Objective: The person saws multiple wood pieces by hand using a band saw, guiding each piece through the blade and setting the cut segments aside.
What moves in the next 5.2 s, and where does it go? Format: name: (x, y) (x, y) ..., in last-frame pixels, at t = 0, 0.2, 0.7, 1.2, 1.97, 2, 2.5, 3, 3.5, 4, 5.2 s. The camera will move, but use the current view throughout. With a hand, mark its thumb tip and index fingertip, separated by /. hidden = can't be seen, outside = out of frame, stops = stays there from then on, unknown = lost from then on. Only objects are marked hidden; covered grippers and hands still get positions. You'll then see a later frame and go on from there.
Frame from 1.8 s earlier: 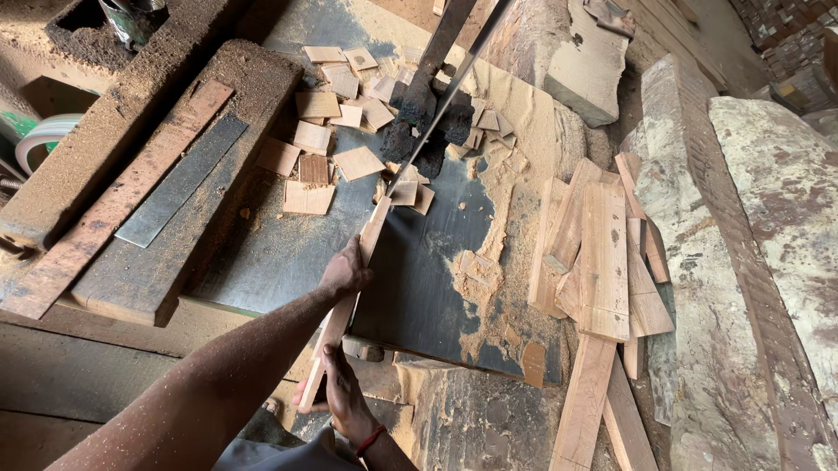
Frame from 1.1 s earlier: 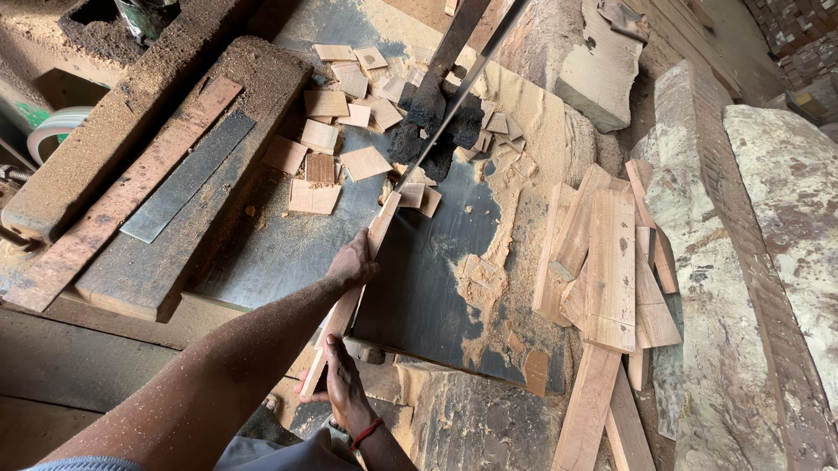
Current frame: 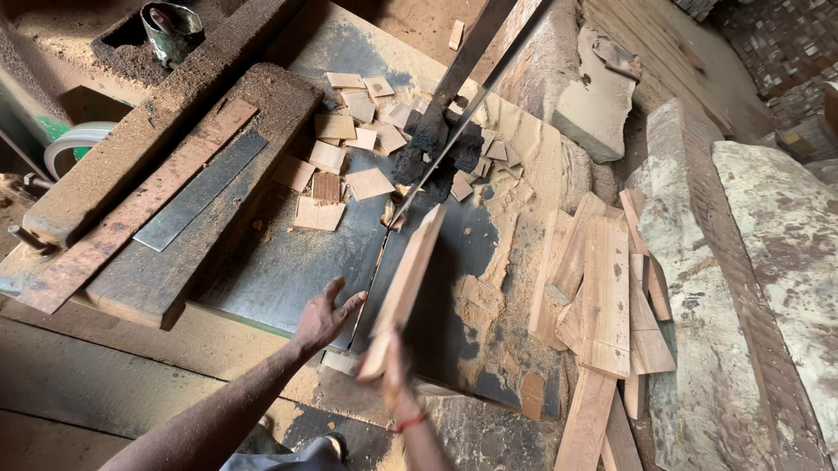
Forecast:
wooden plank with notched end: (402, 290) (349, 325) (354, 314) (354, 312) (357, 308) (357, 308) (357, 305) (358, 300) (359, 296) (359, 289) (361, 286)
left hand: (362, 297)/(338, 277) (381, 297)/(348, 264) (373, 294)/(361, 247) (374, 290)/(361, 244) (375, 286)/(363, 242) (375, 286)/(363, 241) (376, 282)/(365, 239) (375, 279)/(364, 237) (375, 273)/(366, 232) (377, 270)/(368, 228) (376, 266)/(366, 224)
right hand: (400, 321)/(371, 332) (333, 373)/(322, 379) (331, 364)/(324, 365) (336, 358)/(325, 364) (339, 352)/(327, 357) (339, 352)/(328, 357) (341, 349)/(331, 353) (341, 342)/(328, 352) (341, 338)/(328, 350) (344, 332)/(330, 344) (344, 328)/(333, 338)

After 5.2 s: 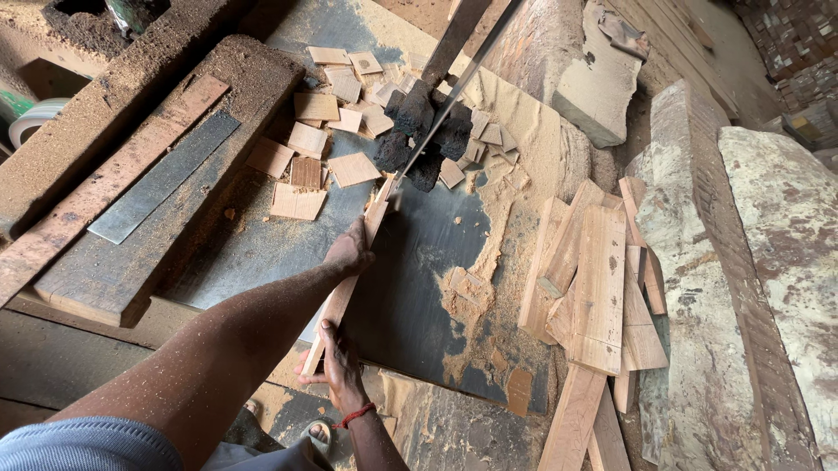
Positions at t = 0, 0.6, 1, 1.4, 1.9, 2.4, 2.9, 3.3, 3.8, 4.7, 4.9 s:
wooden plank with notched end: (348, 277) (341, 330) (355, 308) (358, 303) (359, 296) (357, 304) (358, 291) (360, 289) (359, 288) (381, 310) (403, 287)
left hand: (365, 257)/(355, 213) (360, 304)/(344, 258) (376, 284)/(358, 241) (376, 276)/(360, 234) (378, 268)/(362, 229) (378, 273)/(360, 236) (381, 261)/(360, 224) (381, 256)/(362, 221) (381, 254)/(362, 218) (412, 290)/(379, 261) (410, 299)/(391, 297)
right hand: (329, 322)/(319, 331) (325, 381)/(318, 379) (343, 358)/(331, 365) (348, 351)/(337, 359) (350, 340)/(338, 349) (346, 349)/(339, 356) (348, 332)/(337, 339) (351, 327)/(340, 333) (349, 324)/(342, 327) (363, 363)/(371, 345) (406, 322)/(384, 328)

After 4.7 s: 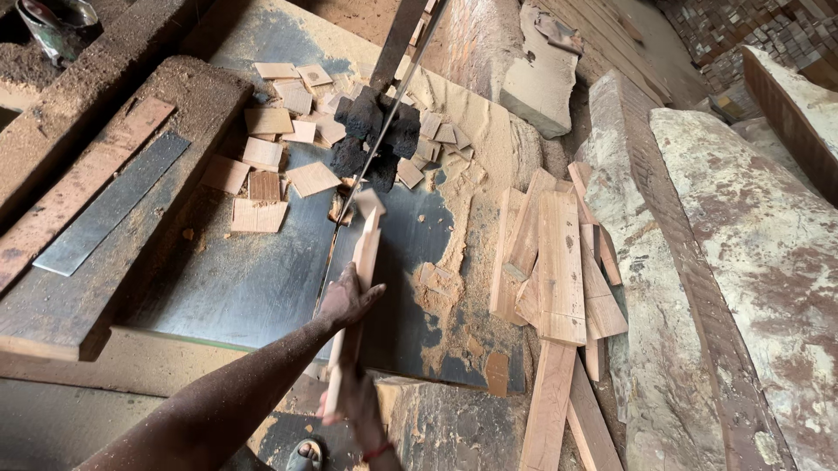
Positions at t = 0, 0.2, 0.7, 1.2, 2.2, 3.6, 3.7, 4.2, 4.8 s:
wooden plank with notched end: (352, 309) (372, 284) (406, 362) (519, 406) (345, 346) (329, 309) stops
left hand: (381, 287)/(346, 263) (379, 294)/(361, 296) (404, 383)/(395, 330) outside/(490, 411) (362, 324)/(346, 297) (346, 291)/(324, 253) (347, 291)/(325, 253) (347, 286)/(324, 249) (343, 288)/(325, 258)
right hand: (339, 360)/(346, 345) (377, 315)/(357, 326) (439, 351)/(444, 337) (537, 387)/(517, 345) (352, 396)/(335, 385) (307, 368)/(338, 341) (307, 365)/(337, 341) (306, 359)/(337, 332) (296, 368)/(332, 341)

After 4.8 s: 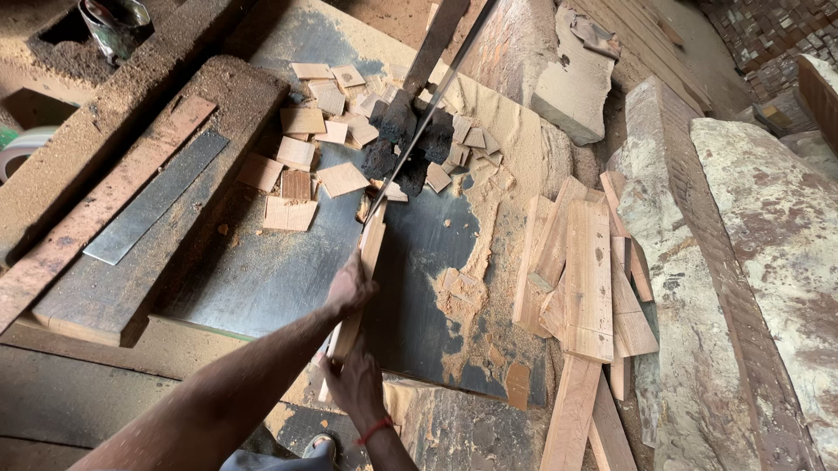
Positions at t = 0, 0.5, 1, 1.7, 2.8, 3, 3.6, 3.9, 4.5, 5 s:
wooden plank with notched end: (354, 300) (444, 330) (489, 329) (799, 107) hidden hidden hidden hidden hidden hidden
wide wooden plank with dark knots: (588, 280) (588, 280) (588, 280) hidden (585, 265) (576, 268) (512, 333) (382, 353) (319, 318) (323, 308)
left hand: (372, 279)/(356, 250) (428, 368)/(434, 298) (471, 390)/(487, 329) (379, 392)/(392, 354) (404, 436)/(409, 410) (393, 442)/(397, 419) (386, 444)/(386, 426) (366, 381)/(344, 343) (352, 290)/(325, 252) (347, 276)/(330, 239)
right hand: (325, 354)/(360, 331) (448, 315)/(471, 300) (501, 334)/(527, 328) (542, 207)/(543, 212) (555, 331)/(605, 327) (538, 319)/(600, 307) (550, 349)/(565, 322) (440, 385)/(439, 353) (298, 389)/(309, 372) (305, 377)/(309, 371)

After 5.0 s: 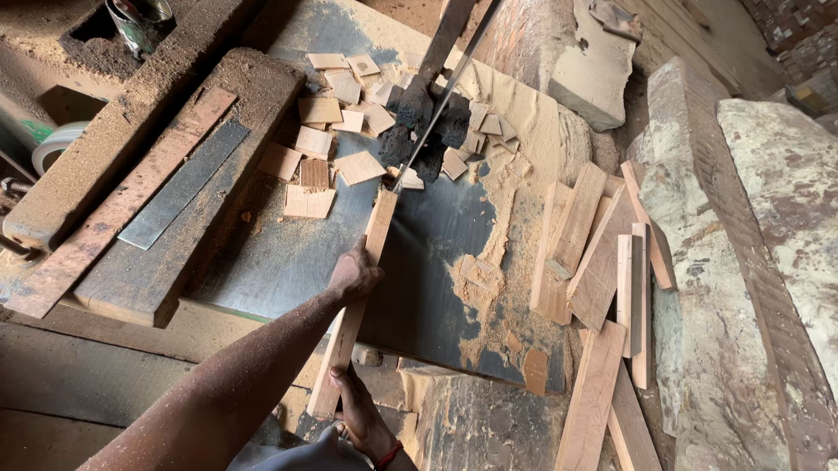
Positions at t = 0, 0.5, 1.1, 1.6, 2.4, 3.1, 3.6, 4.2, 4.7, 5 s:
wide wooden plank with dark knots: (352, 304) (352, 301) (352, 299) (353, 298) (352, 296) (351, 293) (352, 289) stops
left hand: (375, 271)/(357, 235) (375, 269)/(357, 233) (379, 265)/(357, 236) (378, 264)/(358, 233) (375, 270)/(377, 254) (373, 261)/(377, 263) (377, 256)/(381, 258) stops
right hand: (337, 371)/(339, 365) (339, 367)/(335, 362) (339, 361)/(333, 362) (339, 359)/(334, 356) (339, 354)/(330, 353) (342, 350)/(336, 350) (344, 346)/(340, 346) (344, 341)/(340, 340) stops

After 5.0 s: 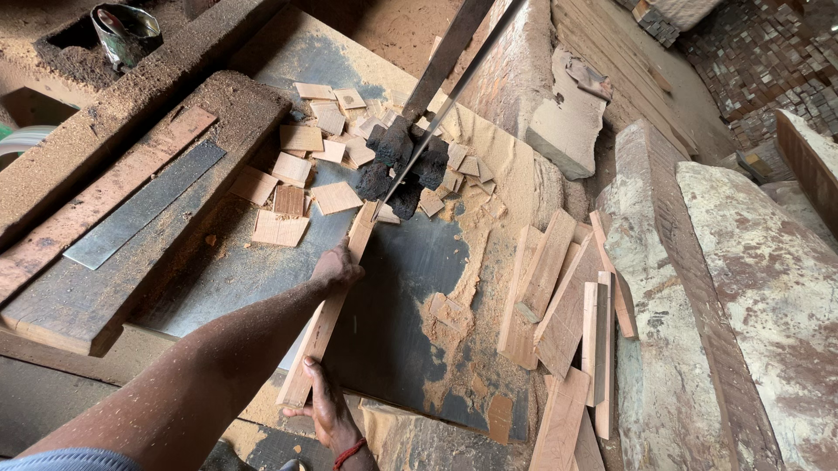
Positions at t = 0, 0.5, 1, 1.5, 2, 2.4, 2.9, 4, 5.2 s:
wide wooden plank with dark knots: (327, 305) (331, 307) (311, 342) (299, 370) (316, 373) (316, 365) (315, 357) (317, 329) (320, 322)
left hand: (356, 273)/(359, 272) (349, 280)/(358, 278) (282, 343)/(285, 348) (283, 349)/(283, 357) (348, 362)/(319, 320) (346, 337)/(330, 296) (348, 326)/(326, 279) (343, 308)/(327, 262) (346, 299)/(331, 258)
right hand: (314, 360)/(310, 358) (316, 365)/(312, 361) (289, 415)/(284, 398) (316, 425)/(289, 417) (298, 419)/(279, 419) (310, 414)/(285, 417) (313, 409)/(288, 407) (300, 381)/(305, 369) (307, 371)/(305, 361)

